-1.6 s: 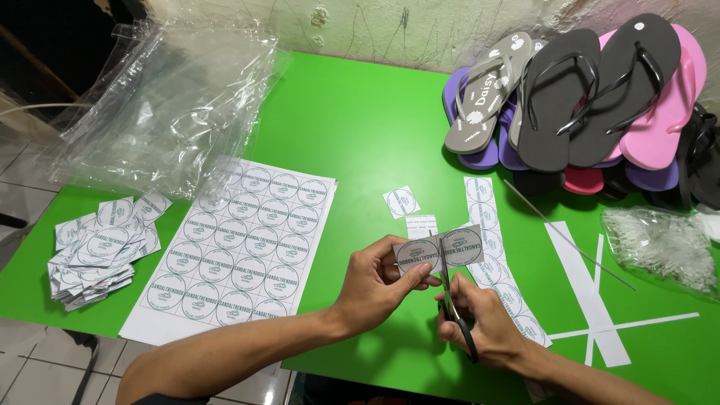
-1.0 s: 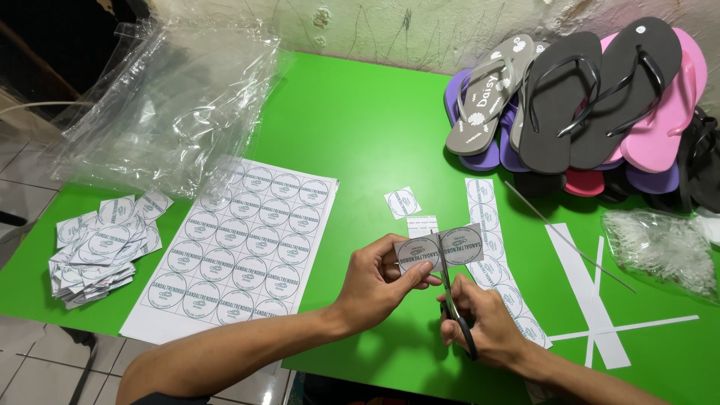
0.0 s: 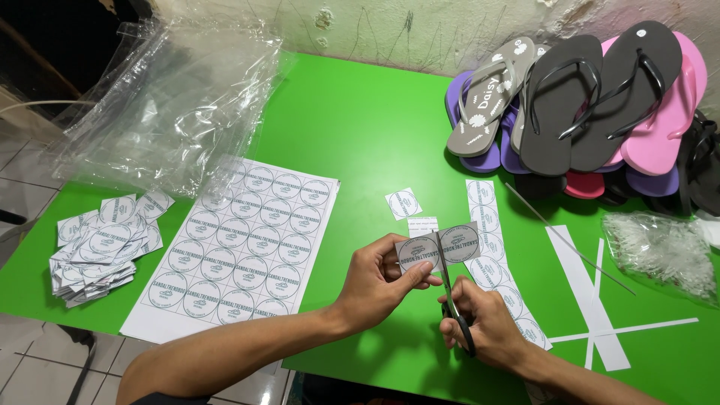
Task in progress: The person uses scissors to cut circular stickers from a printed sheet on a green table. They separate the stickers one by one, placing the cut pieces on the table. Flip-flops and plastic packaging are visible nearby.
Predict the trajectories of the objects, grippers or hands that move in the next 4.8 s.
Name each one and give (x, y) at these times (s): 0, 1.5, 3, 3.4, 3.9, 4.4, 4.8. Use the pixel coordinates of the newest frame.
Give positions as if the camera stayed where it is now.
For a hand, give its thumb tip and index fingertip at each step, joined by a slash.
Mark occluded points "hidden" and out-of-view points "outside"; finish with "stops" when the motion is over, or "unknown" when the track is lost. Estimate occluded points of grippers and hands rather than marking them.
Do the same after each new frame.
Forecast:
black-handled scissors: (448, 290) (449, 291) (503, 247) (505, 246) (505, 250) (518, 238) (501, 252)
short two-sticker paper piece: (434, 249) (421, 254) (428, 279) stops
small square cut sticker: (423, 227) (423, 227) (423, 227) (442, 213) (448, 217) (428, 234) (434, 241)
left hand: (433, 269)/(427, 257) (421, 254)/(425, 254) (432, 229)/(439, 209) (447, 226)/(440, 195) (444, 224)/(449, 208) (417, 235)/(431, 211) (452, 280)/(456, 248)
right hand: (436, 324)/(454, 310) (435, 321)/(457, 310) (488, 265)/(509, 251) (491, 264)/(512, 250) (493, 266)/(511, 253) (506, 264)/(531, 247) (512, 289)/(511, 257)

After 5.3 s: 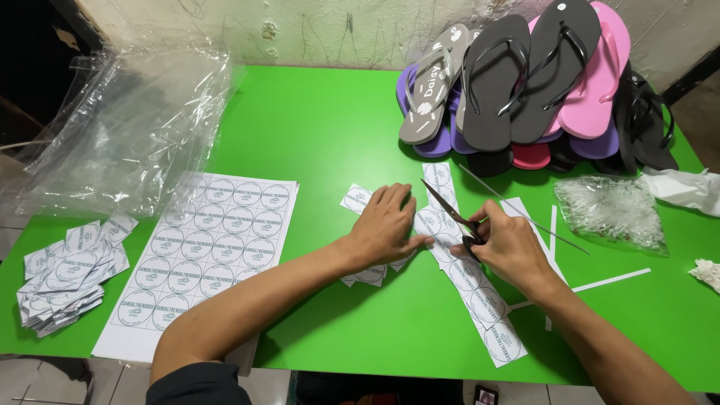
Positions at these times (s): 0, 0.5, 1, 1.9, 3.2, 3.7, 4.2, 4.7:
black-handled scissors: (460, 220) (463, 219) (465, 218) (463, 214) (469, 227) (442, 252) (444, 244) (448, 241)
long strip of printed stickers: (466, 275) (466, 275) (466, 275) (463, 271) (395, 240) (356, 306) (367, 276) (370, 272)
left hand: (430, 241)/(414, 206) (450, 254)/(440, 205) (457, 264)/(438, 198) (473, 287)/(443, 210) (416, 233)/(404, 244) (392, 306)/(381, 307) (381, 280)/(374, 285) (378, 267)/(368, 269)
right hand: (458, 252)/(471, 226) (465, 248)/(471, 222) (468, 244)/(469, 220) (475, 242)/(471, 217) (446, 261)/(455, 234) (418, 283)/(434, 256) (420, 271)/(433, 248) (418, 270)/(430, 247)

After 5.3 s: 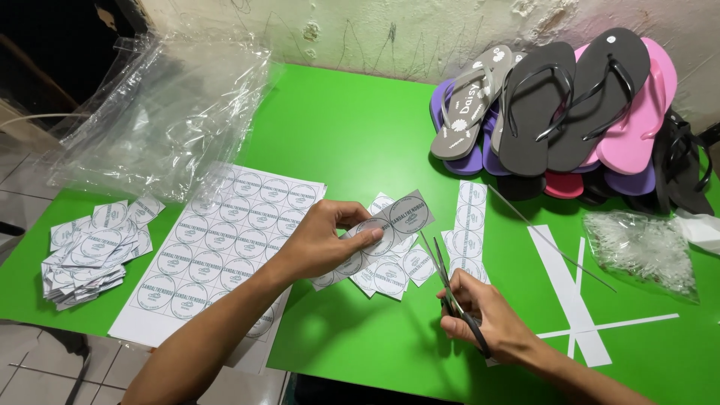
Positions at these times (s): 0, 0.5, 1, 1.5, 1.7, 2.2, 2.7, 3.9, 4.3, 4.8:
black-handled scissors: (451, 297) (441, 309) (440, 305) stops
long strip of printed stickers: (374, 240) (382, 264) (393, 274) (393, 274) (394, 274) (393, 276) (391, 278) (389, 279) (387, 281) (382, 283)
left hand: (383, 233)/(378, 234) (401, 250)/(387, 262) (410, 264)/(401, 274) (409, 263)/(398, 274) (409, 263)/(400, 275) (410, 265)/(401, 275) (409, 266)/(402, 276) (411, 266)/(405, 275) (409, 265)/(401, 276) (409, 264)/(398, 276)
right hand: (444, 323)/(455, 308) (435, 338)/(444, 317) (435, 339)/(447, 317) (436, 340)/(445, 319) (437, 339)/(446, 318) (436, 341)/(446, 319) (435, 342)/(446, 321) (430, 343)/(445, 320) stops

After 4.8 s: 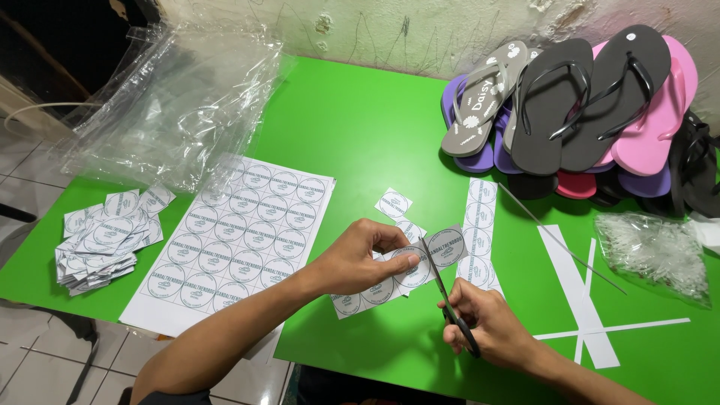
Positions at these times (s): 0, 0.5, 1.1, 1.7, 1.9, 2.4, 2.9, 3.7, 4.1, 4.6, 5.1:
black-handled scissors: (446, 298) (445, 298) (447, 292) (465, 285) (487, 271) (467, 286) (449, 298) stops
long strip of printed stickers: (391, 277) (383, 282) (380, 282) (394, 303) (415, 277) (400, 224) (418, 256) (421, 260) stops
left hand: (419, 259)/(408, 270) (420, 258)/(408, 270) (420, 259)/(408, 270) (434, 293)/(428, 295) (411, 281)/(403, 281) (396, 229)/(399, 231) (417, 255)/(414, 264) (420, 260)/(418, 268) stops
right hand: (437, 336)/(454, 315) (435, 334)/(455, 315) (437, 328)/(456, 309) (443, 309)/(468, 292) (458, 289)/(475, 270) (457, 310)/(452, 293) (440, 327)/(452, 311) stops

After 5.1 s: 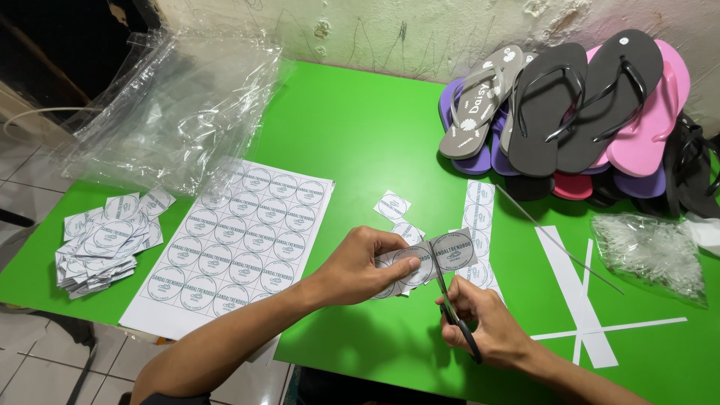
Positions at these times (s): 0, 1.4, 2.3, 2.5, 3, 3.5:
black-handled scissors: (447, 298) (445, 297) (445, 295) (445, 295) (463, 281) (490, 270)
long strip of printed stickers: (416, 263) (414, 263) (402, 269) (400, 270) (404, 281) (427, 272)
left hand: (418, 263)/(416, 272) (419, 262)/(416, 272) (419, 261)/(418, 270) (419, 260)/(413, 274) (423, 274)/(416, 284) (427, 276)/(424, 270)
right hand: (441, 331)/(453, 315) (435, 333)/(455, 315) (434, 329)/(456, 313) (436, 328)/(456, 313) (444, 311)/(459, 298) (460, 287)/(478, 269)

